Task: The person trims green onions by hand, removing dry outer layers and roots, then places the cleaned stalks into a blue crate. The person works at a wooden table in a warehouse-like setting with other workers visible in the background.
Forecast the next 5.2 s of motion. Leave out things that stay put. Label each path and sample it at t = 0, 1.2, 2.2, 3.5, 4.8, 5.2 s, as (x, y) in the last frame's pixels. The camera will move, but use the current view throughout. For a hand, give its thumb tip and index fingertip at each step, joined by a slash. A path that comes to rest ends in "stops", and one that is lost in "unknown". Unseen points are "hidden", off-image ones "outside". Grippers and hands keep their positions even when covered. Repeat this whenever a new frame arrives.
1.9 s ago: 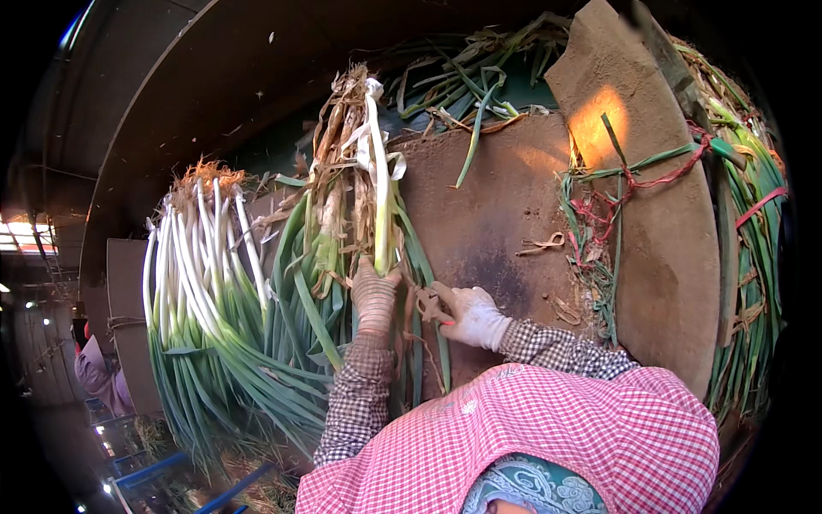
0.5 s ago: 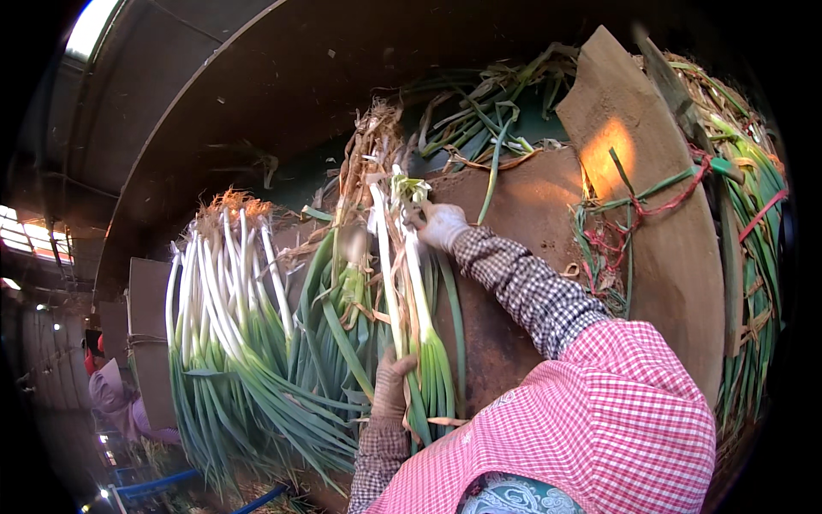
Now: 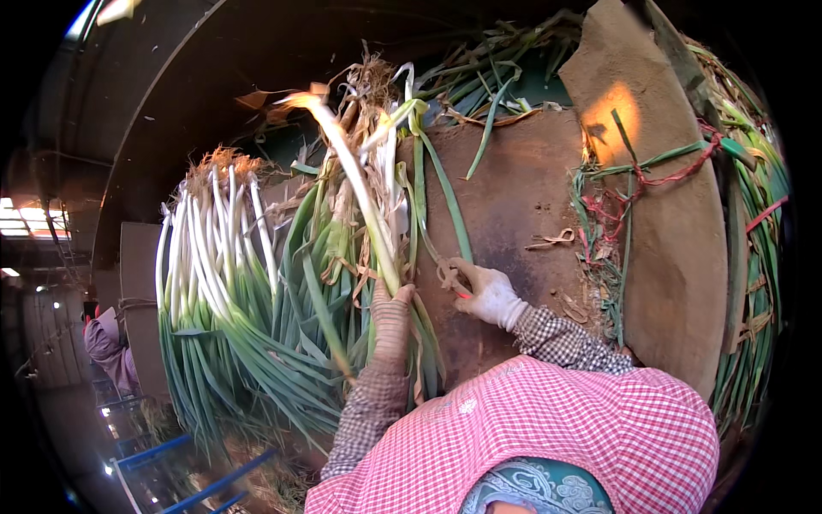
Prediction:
air blow gun with red handle: (450, 278) (451, 316) (488, 294) (486, 309) (458, 275) (487, 257)
pair of green onions: (387, 263) (370, 266) (408, 342) hidden hidden hidden
pair of green onions: hidden hidden hidden (429, 254) (422, 244) (361, 211)
left hand: (405, 289)/(391, 275) (386, 291)/(364, 279) (407, 398)/(419, 378) (422, 272)/(409, 249) (441, 265)/(417, 251) (372, 231)/(354, 225)
right hand: (456, 306)/(452, 265) (459, 339)/(453, 300) (429, 101)/(432, 106) (500, 324)/(496, 287) (475, 292)/(468, 256) (487, 283)/(488, 243)

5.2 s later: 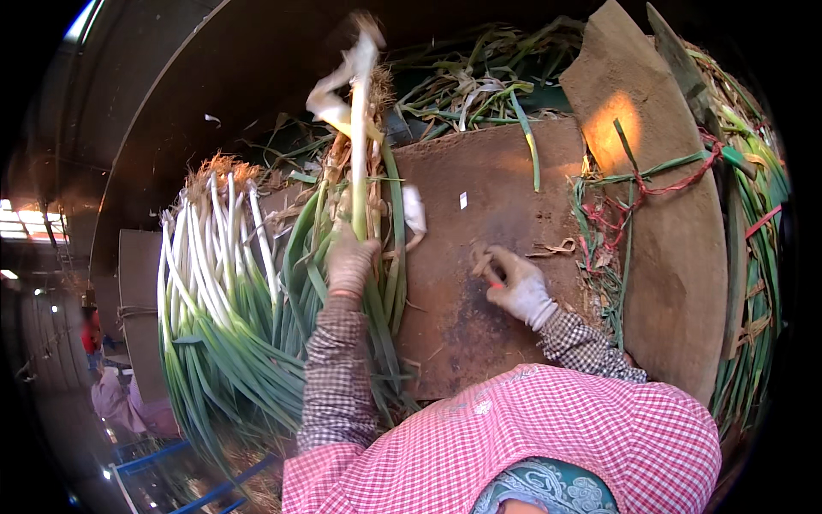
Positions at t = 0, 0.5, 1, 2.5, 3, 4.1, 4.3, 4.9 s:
air blow gun with red handle: (487, 267) (467, 333) (427, 237) (465, 325) stops
pair of green onions: (360, 221) (404, 280) (395, 278) (402, 331) (347, 378) (383, 413) (301, 456) (170, 296)
left hand: (371, 241)/(353, 235) (423, 289)/(417, 277) (413, 292)/(409, 275) (405, 380)/(401, 357) (352, 422)/(368, 390) (391, 437)/(391, 405) (315, 484)/(305, 456) (183, 295)/(164, 287)
right hand: (487, 292)/(488, 253) (482, 351)/(471, 311) (439, 249)/(440, 226) (462, 107)/(450, 114) (467, 129)/(454, 137) (448, 112)/(452, 103) (481, 46)/(476, 57) (497, 262)/(515, 223)

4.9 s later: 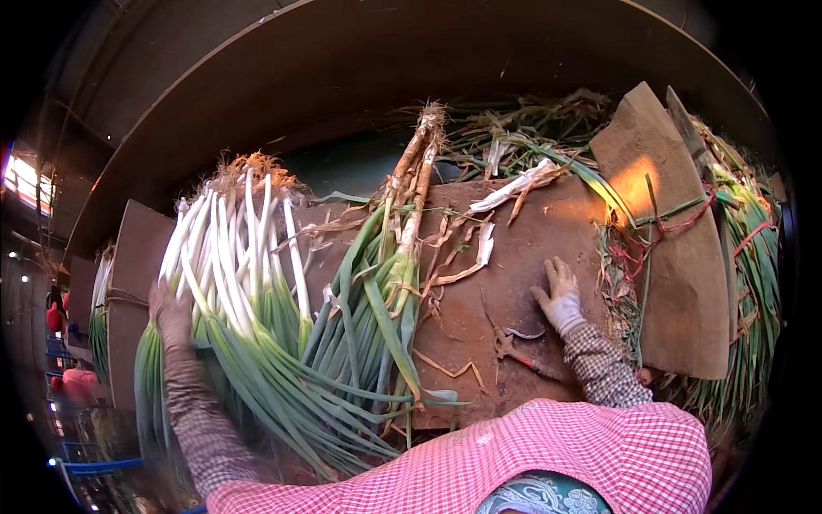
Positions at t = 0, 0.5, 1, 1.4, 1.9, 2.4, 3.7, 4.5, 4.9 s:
air blow gun with red handle: (510, 348) (517, 335) (532, 321) (524, 272) (525, 204) (545, 280) (508, 323) (478, 194) (487, 295)
pair of thick green onions: (402, 270) (452, 256) (484, 261) (487, 263) (487, 271) (371, 143) (436, 296) (427, 301) (386, 303)
left hand: (183, 297)/(161, 283) (460, 292)/(438, 267) (493, 281)/(487, 256) (494, 286)/(486, 254) (506, 279)/(494, 260) (435, 155)/(415, 151) (466, 289)/(453, 283) (458, 306)/(434, 300) (413, 295)/(409, 292)
right hand: (526, 293)/(542, 258) (530, 352)/(528, 320) (528, 344)/(532, 305) (522, 290)/(529, 256) (521, 206)/(529, 198) (533, 298)/(536, 272) (510, 348)/(506, 310) (473, 203)/(482, 200) (488, 300)/(482, 277)

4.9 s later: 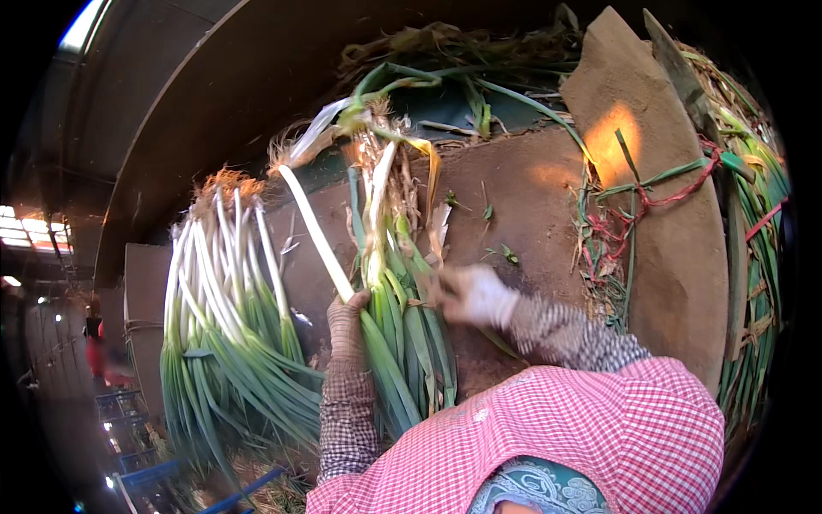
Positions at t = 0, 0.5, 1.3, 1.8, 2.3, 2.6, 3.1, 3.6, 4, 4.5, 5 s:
air blow gun with red handle: (437, 290) (460, 321) (460, 330) (483, 307) (505, 284) (505, 284) (508, 283) (513, 294) (458, 351) (411, 192) (403, 221)
pair of thick green onions: (352, 298) (356, 277) (384, 271) (415, 371) (368, 411) (200, 416) (180, 322) hidden hidden hidden hidden
clump of peeled onion leaves: hidden hidden hidden (439, 155) (423, 131) (539, 3) hidden hidden hidden hidden hidden
left hand: (369, 292)/(369, 288) (375, 279)/(359, 272) (400, 275)/(377, 265) (432, 389)/(426, 362) (381, 438)/(388, 411) (221, 434)/(217, 418) (262, 275)/(241, 258) (381, 295)/(387, 283) (409, 298)/(384, 284) (411, 297)/(383, 283) (377, 282)/(393, 280)
right hand: (442, 294)/(438, 268) (469, 343)/(465, 305) (466, 352)/(460, 316) (442, 193)/(405, 202) (397, 81)/(399, 74) (468, 28)/(475, 6) (511, 314)/(525, 271) (526, 311)/(526, 274) (475, 368)/(463, 325) (423, 207)/(426, 184) (408, 221)/(411, 202)

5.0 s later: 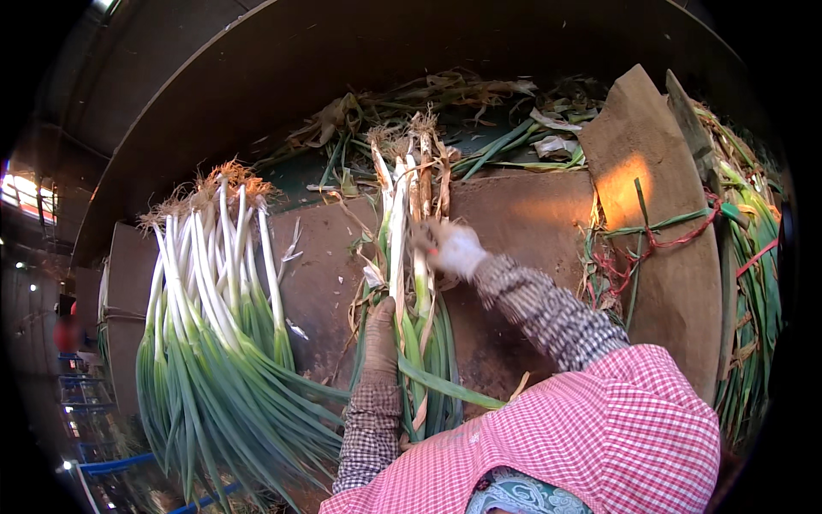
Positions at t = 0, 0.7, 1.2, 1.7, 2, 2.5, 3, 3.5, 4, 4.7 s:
air blow gun with red handle: (425, 240) (439, 326) (474, 329) (484, 342) (440, 369) (434, 221) (469, 382) (429, 200) (462, 377) (521, 272)
short broken green onion: hidden (364, 281) (309, 242) (290, 203) hidden hidden hidden hidden hidden hidden
pair of slender green onions: hidden hidden (433, 304) (401, 289) (366, 321) (392, 324) (409, 329) (397, 340) (407, 321) (408, 405)
left hand: (387, 299)/(401, 300) (359, 292)/(357, 297) (281, 233)/(282, 239) (413, 290)/(404, 285) (378, 318)/(365, 308) (408, 329)/(385, 314) (423, 332)/(397, 310) (419, 345)/(407, 323) (423, 329)/(402, 307) (432, 435)/(428, 403)
right hand: (426, 242)/(429, 223) (457, 341)/(441, 305) (485, 348)/(484, 304) (487, 366)/(484, 320) (456, 381)/(443, 346) (441, 245)/(443, 217) (484, 397)/(471, 355) (428, 214)/(438, 199) (479, 388)/(469, 345) (467, 221)/(444, 220)

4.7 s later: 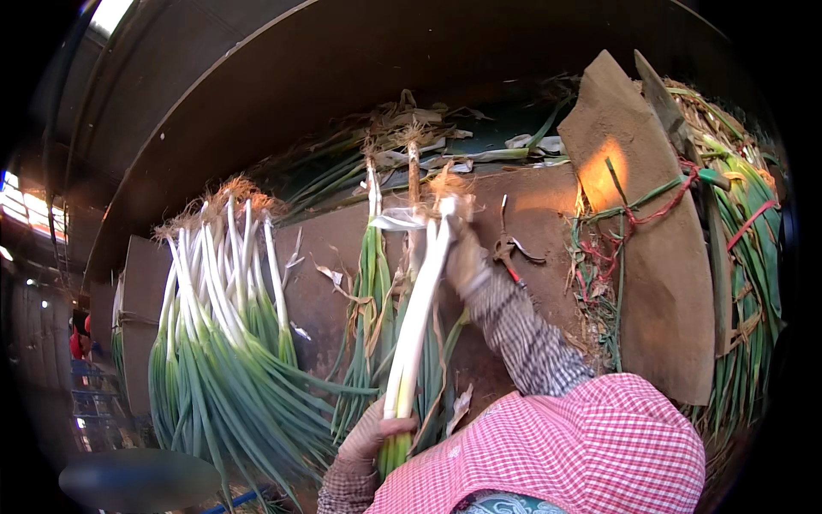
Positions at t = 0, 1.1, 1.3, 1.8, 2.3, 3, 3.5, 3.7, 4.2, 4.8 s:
air blow gun with red handle: (507, 254) (507, 254) (507, 254) (507, 254) (510, 266) (502, 363) (482, 241) (482, 251) (495, 309) (496, 248)
pair of slender green onions: (399, 392) (224, 436) (120, 367) hidden hidden hidden hidden hidden hidden hidden
bunch of thin green onions: (372, 257) (372, 257) (372, 257) (372, 257) (420, 279) (445, 292) (451, 291) (458, 289) (467, 284) (457, 293)
green onion with brown skin: (415, 251) (415, 251) (415, 251) (415, 251) (415, 251) (413, 281) (417, 279) (417, 279) (417, 279) (410, 281)
left hand: (422, 421)/(421, 393) (246, 473)/(229, 439) (139, 382)/(130, 367) (343, 269)/(331, 257) (430, 290)/(420, 276) (434, 305)/(441, 301) (444, 307)/(434, 299) (445, 294)/(443, 288) (456, 301)/(441, 279) (432, 295)/(435, 294)
right hand: (453, 218)/(433, 219) (510, 144)/(522, 129) (500, 256)/(510, 224) (529, 266)/(531, 255) (521, 296)/(528, 257) (512, 383)/(501, 341) (486, 264)/(488, 231) (484, 272)/(485, 239) (497, 332)/(500, 290) (497, 278)/(496, 241)

